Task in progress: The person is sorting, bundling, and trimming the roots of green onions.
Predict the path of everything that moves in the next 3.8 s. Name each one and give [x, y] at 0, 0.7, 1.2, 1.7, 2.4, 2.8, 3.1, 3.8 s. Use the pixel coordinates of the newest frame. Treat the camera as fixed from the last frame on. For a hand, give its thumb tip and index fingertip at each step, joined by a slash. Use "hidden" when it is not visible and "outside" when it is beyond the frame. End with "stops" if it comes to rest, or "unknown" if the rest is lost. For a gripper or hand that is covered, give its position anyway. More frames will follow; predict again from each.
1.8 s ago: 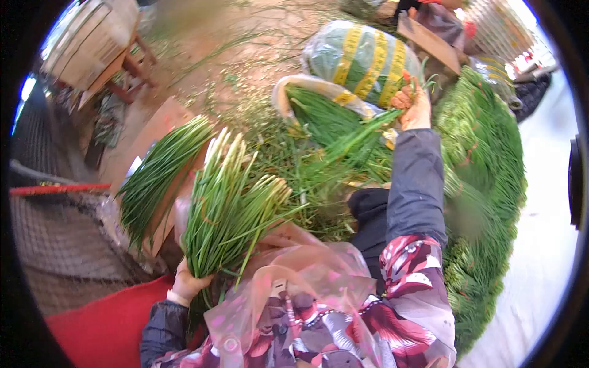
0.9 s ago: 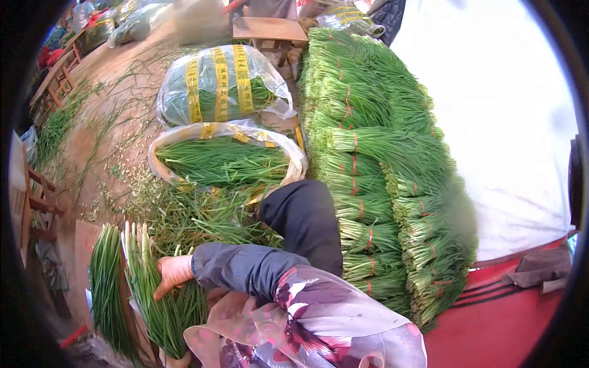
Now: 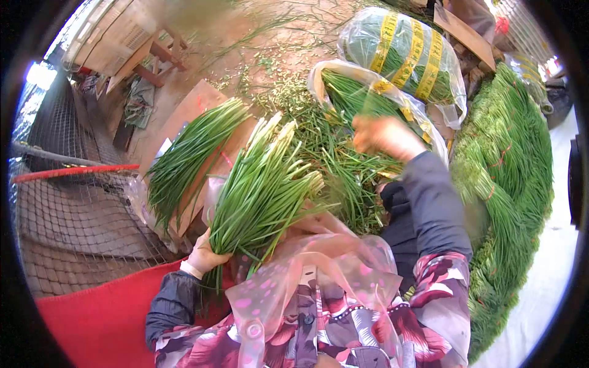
bunch of green onions: [258, 198] [279, 193] [265, 204] [271, 202] [283, 227] [294, 237] [281, 222] [268, 208]
left hand: [232, 249]/[229, 222] [238, 251]/[234, 230] [240, 253]/[232, 235] [237, 254]/[230, 233] [213, 264]/[224, 244] [204, 272]/[227, 245] unknown
right hand: [349, 156]/[352, 132] [282, 184]/[306, 150] [279, 175]/[281, 170] [377, 146]/[379, 127] [340, 195]/[336, 187] [308, 193]/[286, 131] unknown

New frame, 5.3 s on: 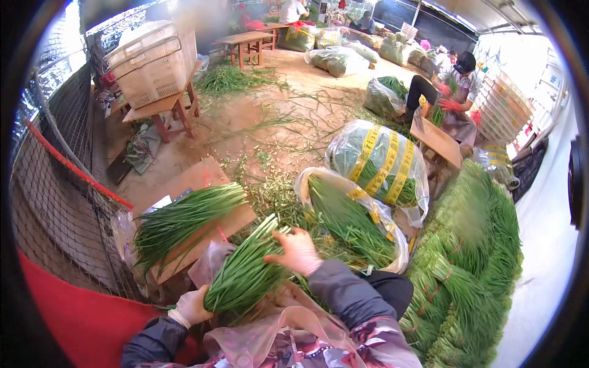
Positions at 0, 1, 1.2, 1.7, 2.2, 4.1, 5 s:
bunch of green onions: [247, 269] [272, 271] [266, 273] [274, 278] [240, 266] [233, 261] [234, 261]
left hand: [216, 310]/[210, 289] [223, 310]/[220, 291] [227, 302]/[222, 283] [242, 309]/[240, 287] [219, 310]/[217, 293] [217, 309]/[216, 289] [217, 309]/[215, 288]
right hand: [268, 252]/[278, 238] [309, 235]/[309, 234] [284, 259]/[301, 252] [283, 255]/[281, 259] [328, 245]/[334, 232] [321, 242]/[325, 241] [341, 220]/[336, 220]

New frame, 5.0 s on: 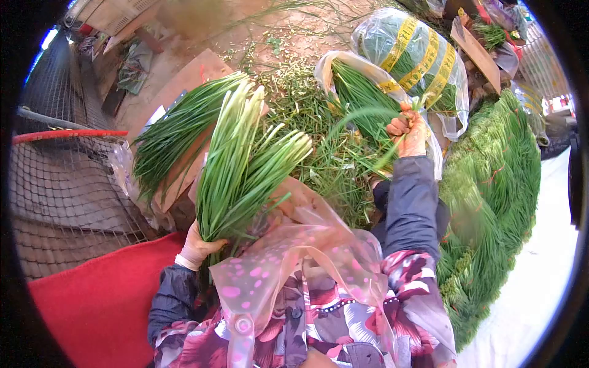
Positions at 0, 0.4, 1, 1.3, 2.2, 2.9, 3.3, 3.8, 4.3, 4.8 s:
bunch of green onions: [241, 175] [242, 170] [250, 175] [252, 189] [271, 154] [329, 179] [233, 206] [229, 210] [249, 202] [252, 198]
left hand: [225, 241]/[220, 214] [230, 239]/[223, 207] [229, 238]/[217, 210] [224, 242]/[212, 210] [247, 240]/[231, 199] [289, 250]/[286, 215] [191, 244]/[186, 221] [202, 247]/[191, 216] [202, 247]/[197, 217] [204, 246]/[201, 218]
right hand: [381, 120]/[374, 119] [281, 148]/[284, 136] [348, 142]/[351, 119] [282, 177]/[287, 169] [310, 188]/[273, 170] [363, 130]/[331, 119] [363, 128]/[357, 124] [246, 193]/[244, 200] [363, 158]/[365, 137] [303, 113]/[296, 113]

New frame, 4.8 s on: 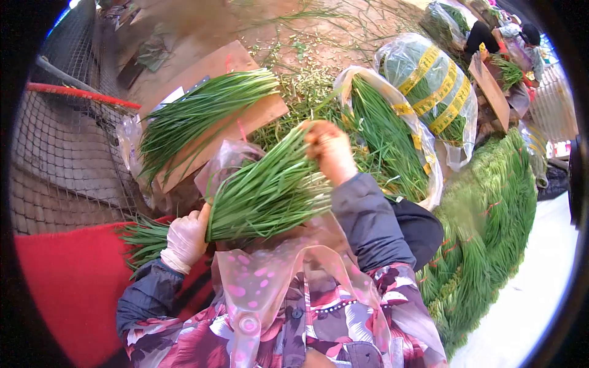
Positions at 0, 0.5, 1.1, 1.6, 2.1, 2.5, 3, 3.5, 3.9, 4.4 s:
bunch of green onions: [262, 193] [263, 197] [261, 194] [259, 194] [259, 191] [247, 182] [273, 159] [221, 128] [209, 130] [213, 130]
left hand: [203, 234]/[206, 205] [205, 232]/[206, 203] [213, 236]/[208, 203] [217, 233]/[210, 206] [213, 233]/[208, 204] [210, 256]/[218, 224] [214, 247]/[232, 202] [180, 140]/[181, 125] [139, 121]/[139, 107] [190, 128]/[186, 117]
right hand: [326, 120]/[319, 119] [300, 154]/[307, 116] [316, 148]/[311, 155] [303, 168]/[318, 174] [368, 140]/[368, 135] [370, 152]/[366, 159] [270, 175]/[257, 155] [240, 116]/[237, 117] [233, 102]/[234, 111] [248, 117]/[255, 129]

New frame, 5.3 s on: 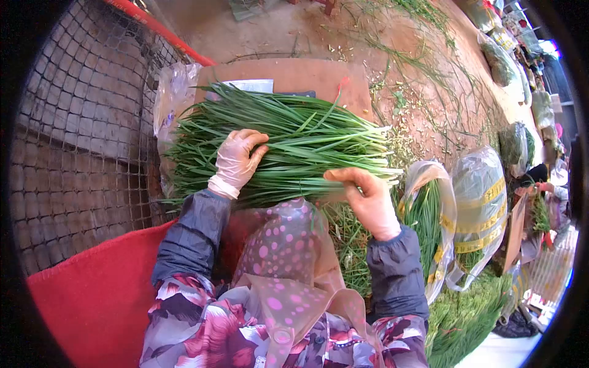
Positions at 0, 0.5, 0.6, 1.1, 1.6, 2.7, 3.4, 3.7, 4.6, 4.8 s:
bunch of green onions: [285, 161] [287, 161] [291, 159] [282, 158] [279, 135] stops
bunch of green onions: hidden hidden hidden hidden hidden hidden [420, 254] [419, 254] [454, 278] [431, 264]
left hand: [265, 149]/[265, 134] [273, 126]/[268, 117] [271, 122]/[271, 111] [254, 168]/[265, 159] [311, 189]/[328, 156] [314, 148]/[324, 119] [405, 264]/[421, 257] [368, 280]/[378, 276] [438, 281]/[434, 275] [430, 267]/[428, 270]
right hand: [347, 182]/[333, 174] [348, 188]/[341, 181] [363, 185]/[350, 175] [349, 148]/[363, 144] [466, 118]/[463, 127] [349, 267]/[349, 264] [407, 291]/[430, 278] [406, 290]/[427, 277] [437, 298]/[440, 284] [427, 303]/[436, 286]

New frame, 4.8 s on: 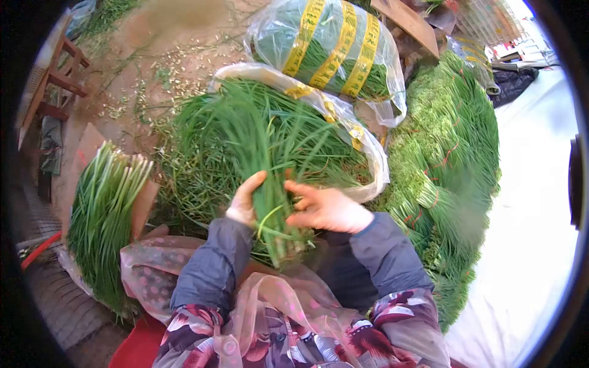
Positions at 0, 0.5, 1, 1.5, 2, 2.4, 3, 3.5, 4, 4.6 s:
bunch of green onions: [258, 170] [184, 146] [159, 233] [196, 234] [195, 324] [205, 249] [191, 265] [187, 274] [166, 299] [182, 286]
left hand: [255, 175]/[276, 173] [234, 275]/[234, 231] [196, 242]/[211, 212] [224, 273]/[209, 248] [194, 307]/[229, 298] [233, 286]/[200, 243] [223, 326]/[222, 306] [206, 339]/[201, 313] [183, 347]/[175, 318] [203, 346]/[198, 321]
right hand: [305, 209]/[312, 172] [206, 280]/[201, 167] [183, 297]/[165, 251] [205, 253]/[197, 225] outside/[190, 360] [246, 291]/[222, 265] [207, 258]/[202, 237] [207, 214]/[201, 187] [346, 146]/[335, 143] [251, 203]/[244, 203]

